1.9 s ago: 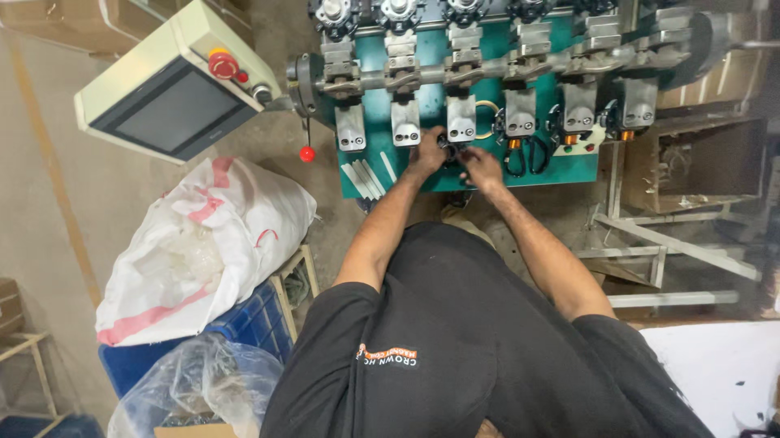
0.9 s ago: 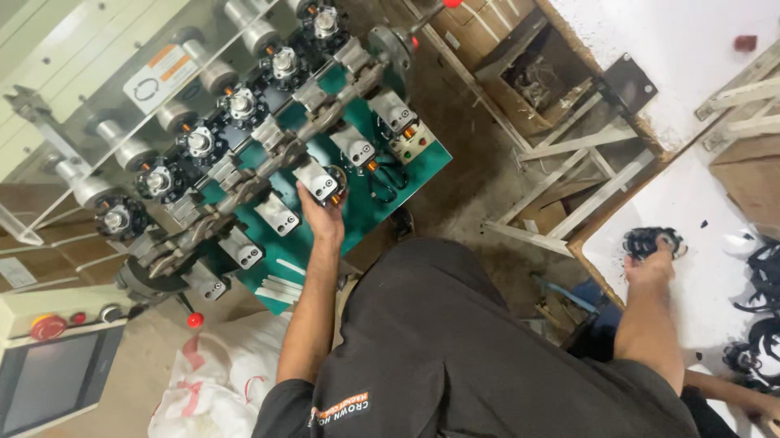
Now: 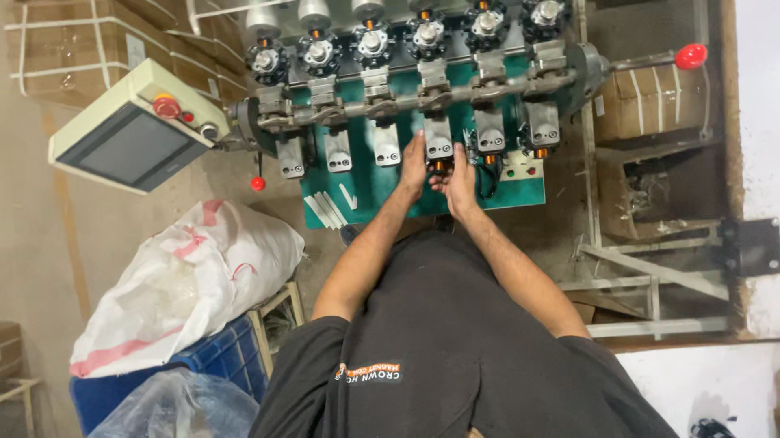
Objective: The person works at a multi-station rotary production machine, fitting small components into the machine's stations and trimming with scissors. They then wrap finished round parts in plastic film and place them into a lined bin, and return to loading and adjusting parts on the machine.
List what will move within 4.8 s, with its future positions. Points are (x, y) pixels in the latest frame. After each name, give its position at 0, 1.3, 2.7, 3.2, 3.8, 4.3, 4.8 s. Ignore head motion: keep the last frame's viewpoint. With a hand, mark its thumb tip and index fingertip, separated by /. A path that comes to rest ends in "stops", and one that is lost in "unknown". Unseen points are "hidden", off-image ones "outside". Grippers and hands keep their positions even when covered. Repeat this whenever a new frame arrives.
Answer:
black stator with copper coil: (440, 162) (374, 198) (353, 184) (296, 224) (302, 220) (329, 194) (353, 220)
white tape strip: (346, 196) (346, 196) (346, 196) (352, 206) (320, 202) (344, 179) hidden
left hand: (422, 123)/(440, 131) (386, 199)/(377, 188) (371, 182)/(368, 171) (302, 216)/(303, 216) (319, 222)/(298, 202) (336, 193)/(334, 171) (357, 215)/(368, 200)
right hand: (461, 144)/(439, 156) (402, 188)/(402, 183) (367, 203)/(365, 199) (363, 221)/(364, 228) (344, 209)/(356, 214) (360, 175)/(358, 170) (359, 217)/(365, 207)

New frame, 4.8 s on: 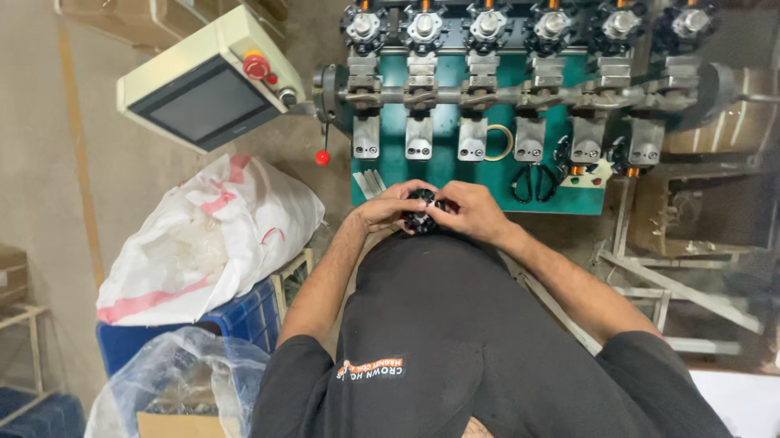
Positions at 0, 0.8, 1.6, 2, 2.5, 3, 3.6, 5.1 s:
black stator with copper coil: (422, 212) (439, 179) stops
black stator with copper coil: (575, 158) (576, 171) (490, 192) (456, 208) (424, 186) (366, 191) (363, 221) (390, 208)
white tape strip: (379, 180) (379, 180) (379, 180) (379, 180) (379, 180) (380, 184) (381, 189) (404, 190)
left hand: (425, 206)/(434, 190) (561, 132)/(565, 132) (485, 200)/(487, 179) (460, 197)/(461, 191) (422, 169)/(427, 167) (372, 186)/(370, 182) (374, 225)/(359, 205) (388, 207)/(393, 190)
right hand: (431, 211)/(438, 200) (607, 147)/(570, 158) (498, 173)/(488, 182) (459, 184)/(454, 181) (432, 186)/(429, 179) (407, 213)/(406, 217) (390, 189)/(392, 194) (414, 182)/(418, 184)

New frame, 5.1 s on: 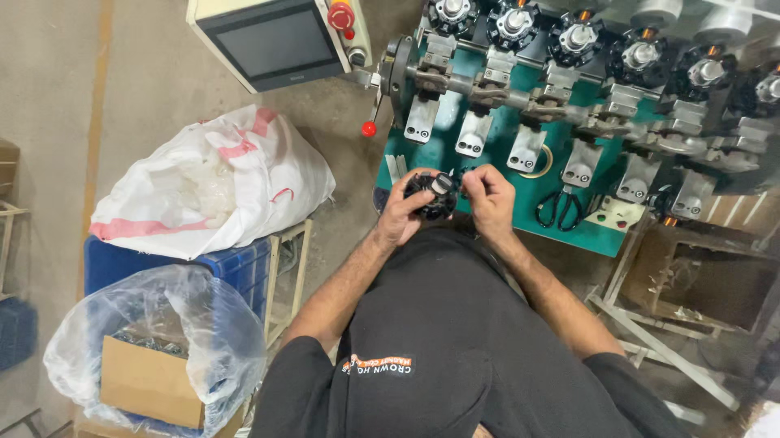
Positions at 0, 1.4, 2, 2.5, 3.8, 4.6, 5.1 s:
black stator with copper coil: (433, 196) (473, 181) stops
black stator with copper coil: (667, 207) (667, 207) (603, 219) (480, 201) (422, 185) (359, 205) (389, 211)
left hand: (428, 195)/(436, 179) (571, 216)/(565, 206) (622, 205)/(605, 193) (484, 186)/(480, 186) (419, 175)/(422, 170) (363, 201)/(360, 202) (395, 221)/(390, 197)
right hand: (458, 176)/(461, 180) (676, 244)/(664, 236) (618, 196)/(602, 214) (509, 206)/(508, 205) (443, 184)/(436, 175) (406, 194)/(408, 199) (417, 181)/(418, 186)

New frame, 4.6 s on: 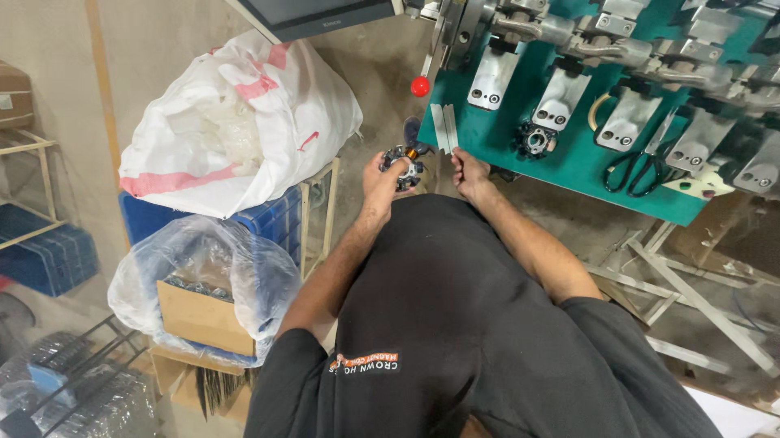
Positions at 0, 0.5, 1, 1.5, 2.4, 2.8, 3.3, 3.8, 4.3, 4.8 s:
black stator with copper coil: (534, 142) (534, 142) (534, 142) (534, 142) (534, 142) (540, 142) (548, 149) (673, 317) outside hidden
black stator with copper coil: (534, 139) (534, 139) (534, 139) (534, 139) (534, 139) (541, 137) (549, 141) (669, 320) (670, 436) hidden
black stator with copper coil: (403, 167) (441, 179) (470, 162) (498, 170) (506, 199) (541, 132) (550, 134) (664, 324) (659, 424) hidden
white tape strip: (451, 129) (450, 135) (514, 174) (523, 159) (528, 203) hidden hidden hidden hidden hidden
left hand: (407, 160)/(403, 159) (445, 189)/(441, 162) (483, 171)/(477, 147) (511, 173)/(513, 152) (516, 202)/(543, 167) (552, 132)/(559, 109) (569, 142)/(560, 116) (529, 143)/(518, 149) (487, 142)/(470, 151) (515, 170)/(502, 169)
right hand: (452, 143)/(454, 149) (472, 139)/(473, 144) (540, 175)/(542, 183) (540, 183)/(545, 191) (530, 206)/(539, 193) (553, 144)/(562, 136) (560, 120)/(545, 131) (699, 313)/(690, 296) outside/(678, 431) (765, 395)/(759, 399)

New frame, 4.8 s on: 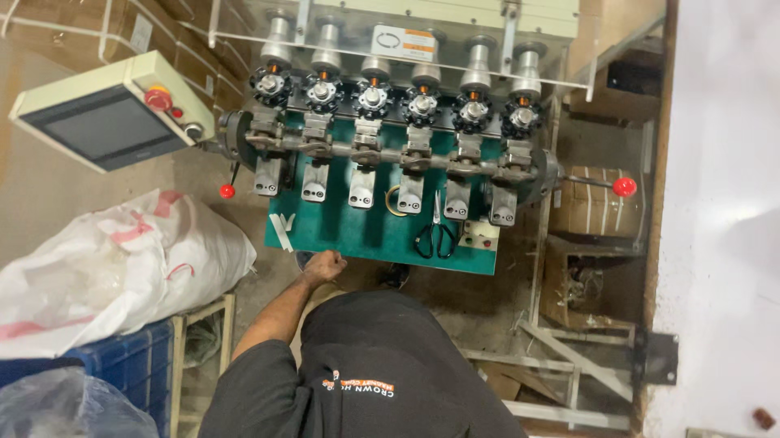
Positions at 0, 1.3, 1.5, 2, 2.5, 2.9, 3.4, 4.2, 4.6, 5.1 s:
plastic-wrapped round part: hidden hidden hidden hidden outside outside outside outside (33, 390) (5, 421)
clear plastic bin liner: (73, 408) (73, 408) (73, 408) (73, 408) outside outside outside stops
left hand: (349, 260)/(342, 263) outside outside outside outside outside outside outside (36, 400)/(47, 396) outside
right hand: (616, 417)/(621, 426) (261, 322)/(264, 317) (240, 324)/(245, 320) (125, 318)/(135, 313) outside/(2, 402) (37, 382)/(46, 380) outside outside (15, 389)/(18, 395) (1, 408)/(5, 400)

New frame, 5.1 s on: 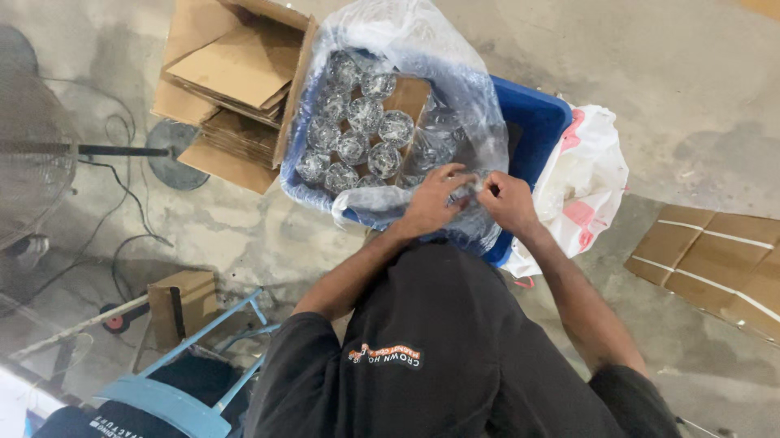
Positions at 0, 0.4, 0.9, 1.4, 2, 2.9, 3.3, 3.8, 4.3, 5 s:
plastic-wrapped round part: (469, 195) (474, 183) (468, 185) (469, 180) (503, 157) (497, 205) (512, 187) (501, 156) hidden hidden
plastic-wrapped round part: (396, 128) (396, 128) (396, 128) (396, 128) (399, 128) (420, 160) (431, 167) (438, 164) (450, 168) (469, 190)
left hand: (464, 203)/(468, 182) (471, 185)/(471, 174) (458, 173)/(454, 168) (460, 183)/(458, 175) (400, 126)/(399, 129) (401, 147)/(397, 155) (413, 154)/(414, 157) (419, 151)/(418, 155) (428, 154)/(430, 159) (443, 168)/(436, 169)
right hand: (483, 191)/(489, 192) (488, 180)/(488, 167) (482, 180)/(487, 181) (474, 189)/(478, 187) (510, 176)/(515, 179) (507, 187)/(509, 189) (510, 169)/(510, 168) (506, 156)/(511, 157) (479, 183)/(480, 170) (500, 173)/(507, 168)

